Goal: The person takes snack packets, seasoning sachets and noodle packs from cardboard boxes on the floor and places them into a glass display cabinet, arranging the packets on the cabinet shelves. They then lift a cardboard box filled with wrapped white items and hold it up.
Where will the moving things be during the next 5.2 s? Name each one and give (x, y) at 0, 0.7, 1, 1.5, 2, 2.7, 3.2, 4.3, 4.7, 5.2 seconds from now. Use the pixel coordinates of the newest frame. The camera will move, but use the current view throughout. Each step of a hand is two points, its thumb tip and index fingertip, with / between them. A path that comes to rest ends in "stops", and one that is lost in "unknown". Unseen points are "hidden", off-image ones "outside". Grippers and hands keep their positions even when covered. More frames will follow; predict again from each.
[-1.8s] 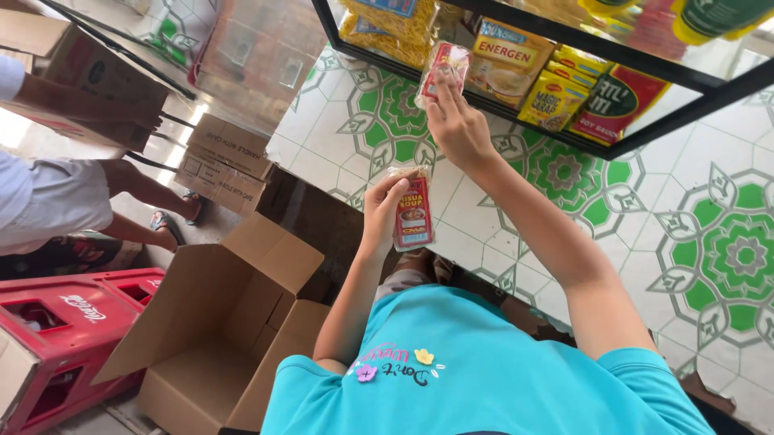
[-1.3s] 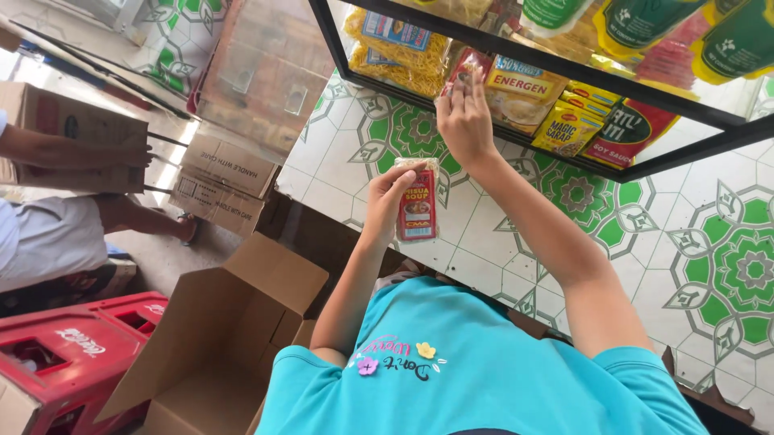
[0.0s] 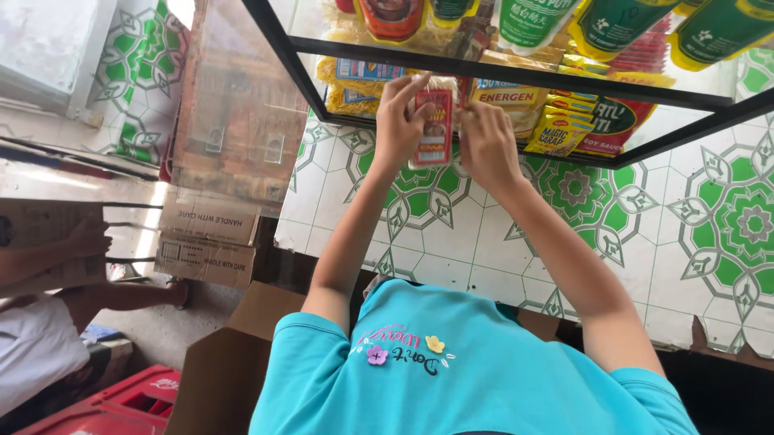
red misua soup packet: (433, 123) (451, 94) (450, 78) (450, 87) (452, 93) (452, 93) hidden hidden hidden hidden
left hand: (434, 107)/(431, 71) (438, 95)/(437, 69) (427, 102)/(436, 83) (427, 92)/(377, 39) (455, 188)/(420, 148) (591, 354)/(622, 347) outside outside outside outside
right hand: (464, 143)/(456, 117) (440, 125)/(442, 112) (444, 108)/(443, 86) (450, 116)/(440, 95) (455, 193)/(466, 162) (555, 385)/(582, 386) (438, 413)/(434, 410) outside outside outside

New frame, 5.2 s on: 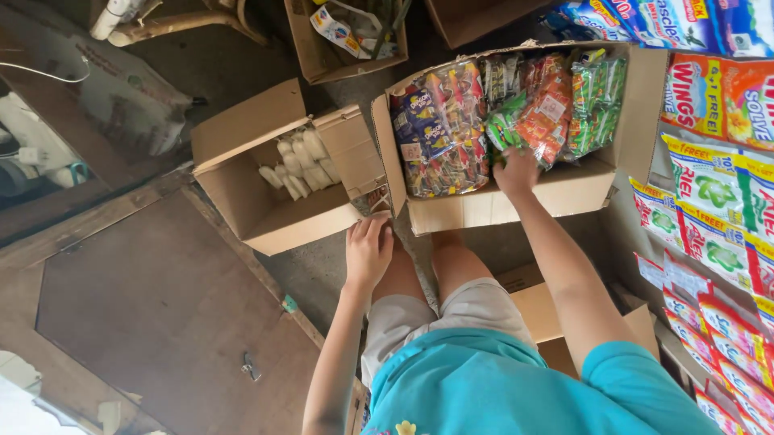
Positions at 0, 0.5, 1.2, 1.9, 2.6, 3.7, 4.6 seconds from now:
green snack bag: (505, 127) (505, 127) (522, 125) (481, 149) (482, 154) (482, 154) hidden
orange snack bag: (545, 114) (548, 105) (569, 84) (504, 94) stops
left hand: (387, 230)/(386, 216) (383, 218)/(382, 203) (381, 215)/(378, 201) (368, 247)/(362, 235) (303, 292)/(293, 279) (285, 220)/(295, 222) (291, 230)/(289, 223)
right hand: (497, 165)/(505, 150) (488, 146)/(509, 88) (517, 131)/(550, 112) (444, 194)/(454, 178) (439, 230)/(451, 216) (292, 151)/(276, 129) (323, 135)/(329, 129)

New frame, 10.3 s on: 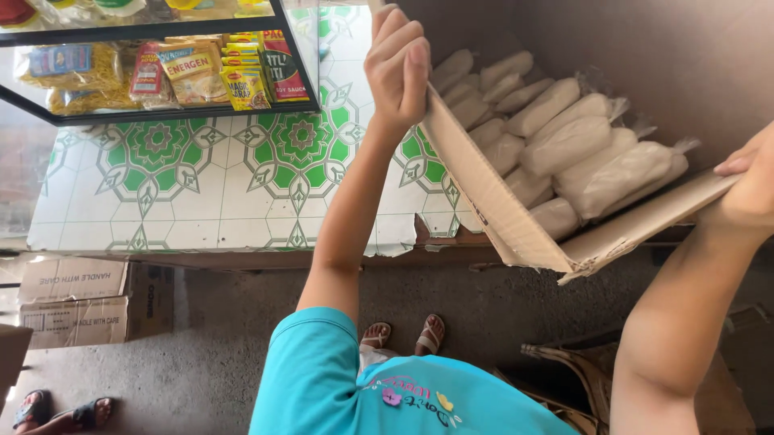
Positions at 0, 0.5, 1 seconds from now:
cardboard box of wrapped white items: (580, 139) (528, 157) (480, 196)
left hand: (420, 48)/(419, 73) (357, 104)/(357, 128) (302, 162)/(309, 176)
right hand: outside/(747, 179) (718, 183)/(676, 214) (566, 271)/(587, 284)

